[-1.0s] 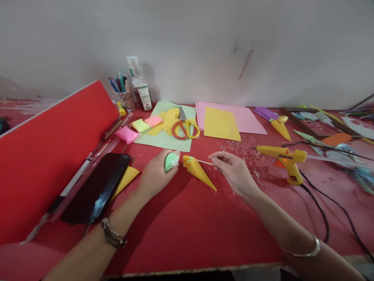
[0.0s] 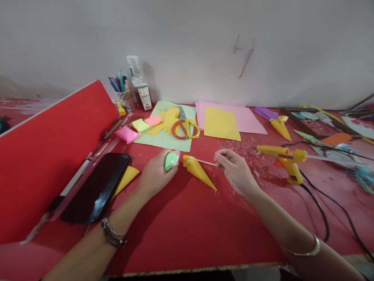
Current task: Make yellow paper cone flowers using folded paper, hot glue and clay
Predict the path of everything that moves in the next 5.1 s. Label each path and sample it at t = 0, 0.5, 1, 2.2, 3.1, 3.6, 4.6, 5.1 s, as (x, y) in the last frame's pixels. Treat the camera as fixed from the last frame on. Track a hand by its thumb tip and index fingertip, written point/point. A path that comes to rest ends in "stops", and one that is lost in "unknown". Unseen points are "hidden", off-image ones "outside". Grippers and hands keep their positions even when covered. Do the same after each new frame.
right hand: (216, 154)/(216, 156) (218, 152)/(219, 157) (222, 150)/(217, 152) stops

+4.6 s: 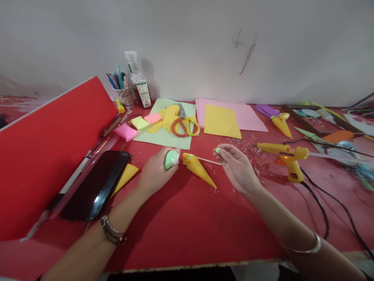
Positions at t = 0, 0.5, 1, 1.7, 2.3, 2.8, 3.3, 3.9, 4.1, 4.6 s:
yellow paper cone flower: (198, 169) (198, 169) (198, 169) (197, 167) (198, 162) (198, 155) (183, 163) (194, 174) stops
green clay ball: (218, 150) (220, 151) (219, 152) hidden hidden hidden hidden (215, 151) (215, 153) (213, 156)
left hand: (175, 162)/(174, 155) (175, 162)/(175, 156) (175, 161)/(174, 156) (171, 163)/(169, 145) (176, 159)/(177, 148) (187, 167)/(186, 164) (193, 168)/(190, 168) (200, 183)/(196, 186) stops
right hand: (219, 149)/(220, 149) (222, 148)/(221, 150) (221, 149)/(219, 149) (200, 170)/(197, 161) (204, 166)/(201, 167) (207, 161)/(201, 163) (197, 169)/(191, 174) (215, 153)/(212, 149) (216, 155)/(212, 149) (214, 157)/(210, 154)

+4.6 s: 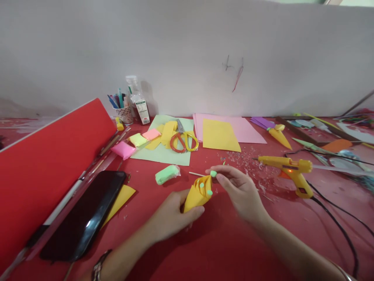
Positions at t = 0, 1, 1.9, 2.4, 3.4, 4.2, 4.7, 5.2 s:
green clay packet: (167, 174) (167, 174) (167, 174) (167, 174) (167, 174) (167, 174) (170, 177) (189, 197)
yellow paper cone flower: (197, 196) (197, 195) (183, 187) (186, 204) (206, 193) (207, 189) (206, 194) (209, 196)
green clay ball: (213, 173) (210, 175) (189, 169) (191, 204) (218, 182) (205, 160) (192, 173) (193, 173)
left hand: (203, 208)/(199, 211) (203, 208)/(196, 212) (196, 196)/(191, 195) (198, 202)/(195, 205) (201, 204)/(201, 201) (188, 188)/(179, 199) (170, 180)/(171, 169) (192, 198)/(190, 192)
right hand: (215, 175)/(210, 171) (212, 177)/(207, 174) (217, 178)/(208, 166) (195, 218)/(187, 183) (200, 207)/(195, 195) (199, 191)/(201, 181) (203, 192)/(210, 182) (200, 195)/(196, 194)

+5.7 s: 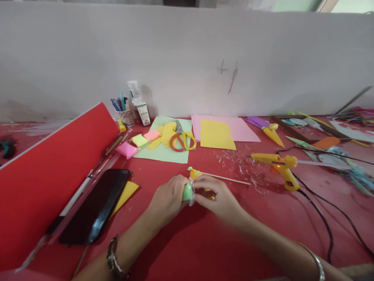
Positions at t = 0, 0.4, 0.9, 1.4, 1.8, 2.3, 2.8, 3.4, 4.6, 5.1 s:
green clay packet: (187, 192) (190, 191) (169, 174) (168, 175) (169, 175) (172, 177) (172, 176) (172, 176) (165, 176) (165, 176)
yellow paper cone flower: (202, 183) (202, 183) (202, 183) (202, 183) (202, 183) (202, 183) (202, 183) (202, 183) (197, 182) (189, 183)
green clay ball: (190, 169) (190, 169) (190, 169) (190, 169) (190, 169) (190, 169) (190, 169) (190, 169) (198, 161) (189, 162)
left hand: (191, 189)/(187, 189) (195, 192)/(190, 188) (170, 175)/(164, 174) (168, 177)/(162, 176) (170, 178)/(165, 176) (176, 183)/(171, 169) (174, 182)/(170, 169) (172, 180)/(170, 170) (195, 191)/(193, 183) (198, 189)/(192, 180)
right hand: (192, 195)/(186, 194) (203, 178)/(204, 184) (208, 171)/(210, 176) (209, 169)/(207, 174) (209, 166)/(210, 171) (207, 171)/(205, 170) (214, 164)/(213, 177) (210, 168)/(210, 173) (201, 177)/(197, 179) (200, 191)/(195, 193)

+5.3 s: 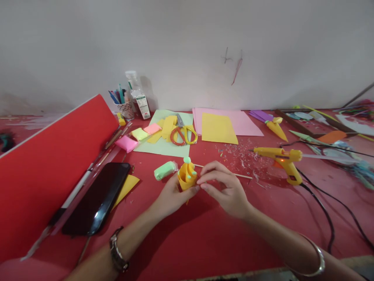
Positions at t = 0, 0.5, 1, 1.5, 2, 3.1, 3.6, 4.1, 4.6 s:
green clay packet: (165, 169) (165, 169) (165, 169) (165, 169) (165, 169) (165, 169) (166, 164) (167, 159) (168, 154)
yellow paper cone flower: (187, 179) (186, 178) (190, 179) (191, 179) (191, 179) (211, 169) (202, 181) (194, 184) (194, 184)
green clay ball: (187, 160) (187, 155) (193, 158) (195, 159) (195, 159) (221, 144) (199, 155) (191, 162) (191, 162)
left hand: (201, 185)/(194, 186) (201, 184)/(194, 193) (204, 185)/(197, 188) (205, 186)/(201, 188) (205, 186)/(200, 189) (201, 210)/(202, 201) (177, 170)/(173, 172) (164, 162)/(160, 145) (163, 159)/(163, 145)
right hand: (201, 184)/(197, 186) (203, 180)/(198, 176) (202, 182)/(199, 183) (200, 182)/(197, 183) (201, 182)/(198, 181) (210, 168)/(208, 170) (202, 183)/(206, 189) (203, 177)/(210, 186) (202, 173)/(205, 179)

